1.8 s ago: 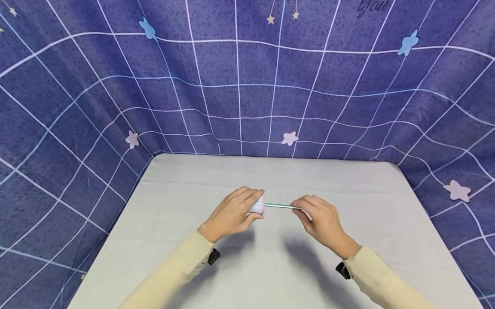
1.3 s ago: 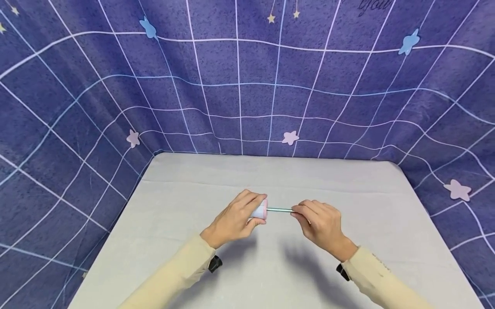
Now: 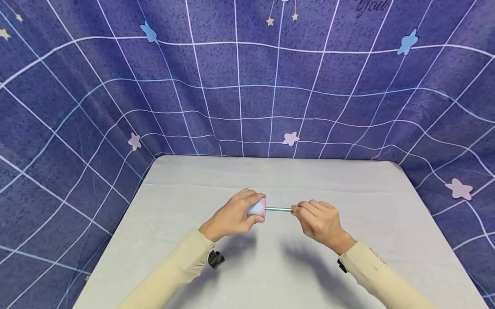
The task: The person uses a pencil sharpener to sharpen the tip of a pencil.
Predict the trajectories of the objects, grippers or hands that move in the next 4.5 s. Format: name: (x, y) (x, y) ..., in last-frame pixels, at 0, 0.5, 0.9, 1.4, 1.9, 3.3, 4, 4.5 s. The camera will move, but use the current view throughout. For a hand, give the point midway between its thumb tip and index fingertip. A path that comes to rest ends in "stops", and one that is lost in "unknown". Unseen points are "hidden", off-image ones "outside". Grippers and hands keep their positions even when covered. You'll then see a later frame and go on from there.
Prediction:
light blue and pink pencil sharpener: (258, 209) (263, 214) (261, 205) (256, 202) (261, 210) (258, 206) (264, 220) (257, 211)
left hand: (260, 208) (264, 212) (262, 202) (261, 203) (264, 209) (263, 207) (264, 218) (260, 210)
right hand: (287, 210) (289, 216) (285, 206) (289, 199) (284, 208) (288, 205) (286, 220) (284, 212)

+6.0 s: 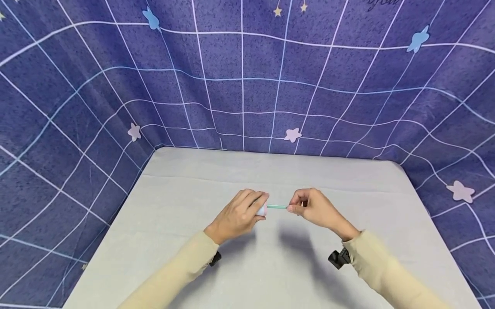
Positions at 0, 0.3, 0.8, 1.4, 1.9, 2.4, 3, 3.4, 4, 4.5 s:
light blue and pink pencil sharpener: (262, 209) (258, 196) (252, 199) (258, 203) (261, 208) (253, 199) (254, 208) (260, 209) (257, 199) (259, 205)
green striped pencil: (285, 207) (284, 196) (282, 201) (284, 204) (284, 207) (283, 202) (281, 210) (285, 210) (287, 201) (286, 205)
left hand: (262, 206) (260, 195) (258, 200) (262, 202) (262, 204) (258, 199) (258, 207) (261, 208) (262, 199) (263, 204)
right hand: (284, 210) (284, 198) (283, 199) (282, 204) (282, 210) (285, 200) (280, 212) (283, 213) (287, 202) (285, 208)

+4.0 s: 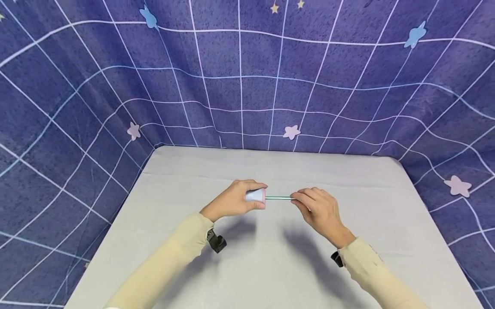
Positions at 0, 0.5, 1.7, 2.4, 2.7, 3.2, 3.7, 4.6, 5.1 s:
light blue and pink pencil sharpener: (256, 196) (258, 202) (253, 196) (260, 210) (256, 201) (253, 203) (257, 210) stops
green striped pencil: (285, 197) (285, 202) (282, 201) (285, 212) (282, 205) (282, 207) (285, 211) stops
left hand: (261, 196) (262, 201) (259, 198) (264, 209) (260, 202) (260, 205) (264, 212) stops
right hand: (285, 198) (284, 205) (283, 198) (284, 215) (279, 208) (283, 204) (283, 213) (286, 215) (289, 208)

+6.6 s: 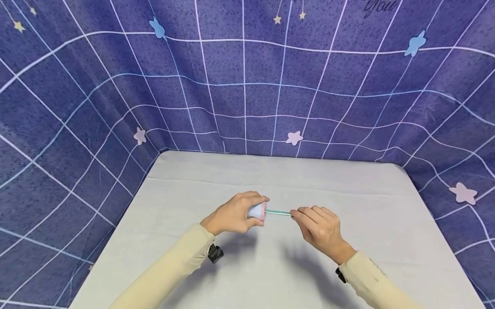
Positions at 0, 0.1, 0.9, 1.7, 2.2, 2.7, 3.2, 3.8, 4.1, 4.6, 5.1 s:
light blue and pink pencil sharpener: (258, 211) (258, 211) (263, 215) (263, 213) (266, 221) (259, 211) (258, 209) (266, 216) (262, 212) (259, 201) (262, 206)
green striped pencil: (285, 214) (286, 214) (290, 215) (290, 212) (289, 220) (285, 212) (286, 212) (290, 216) (286, 212) (287, 202) (288, 205)
left hand: (262, 213) (263, 213) (265, 212) (267, 213) (268, 217) (262, 210) (263, 210) (268, 214) (263, 210) (263, 201) (266, 205)
right hand: (288, 213) (287, 214) (290, 217) (289, 215) (291, 223) (286, 216) (288, 212) (291, 220) (286, 216) (288, 201) (286, 206)

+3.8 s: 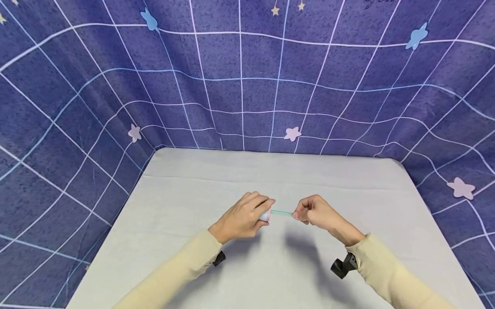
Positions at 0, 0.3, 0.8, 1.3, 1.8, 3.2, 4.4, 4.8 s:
light blue and pink pencil sharpener: (265, 215) (260, 211) (257, 200) (260, 205) (264, 217) (264, 218) (257, 203) (261, 216)
green striped pencil: (289, 214) (285, 211) (286, 200) (287, 204) (288, 214) (287, 217) (283, 204) (284, 214)
left hand: (266, 213) (262, 209) (261, 200) (264, 204) (265, 212) (265, 214) (262, 204) (262, 210)
right hand: (290, 218) (284, 214) (287, 200) (285, 205) (287, 217) (287, 219) (283, 203) (282, 214)

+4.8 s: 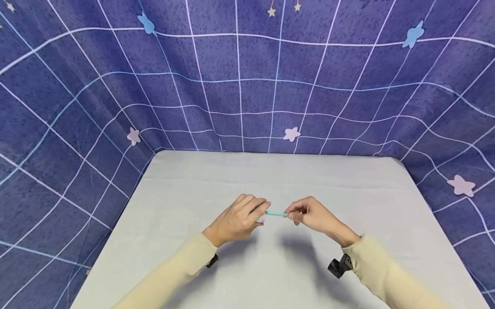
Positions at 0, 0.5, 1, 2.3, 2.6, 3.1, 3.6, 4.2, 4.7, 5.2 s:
light blue and pink pencil sharpener: (261, 217) (255, 208) (258, 214) (263, 221) (258, 213) (254, 214) (260, 216) (257, 210) (254, 204) (257, 212)
green striped pencil: (284, 215) (283, 209) (283, 213) (285, 221) (285, 213) (281, 216) (285, 214) (283, 209) (280, 204) (280, 209)
right hand: (282, 214) (285, 208) (282, 216) (284, 226) (283, 217) (278, 216) (281, 218) (281, 211) (281, 204) (278, 212)

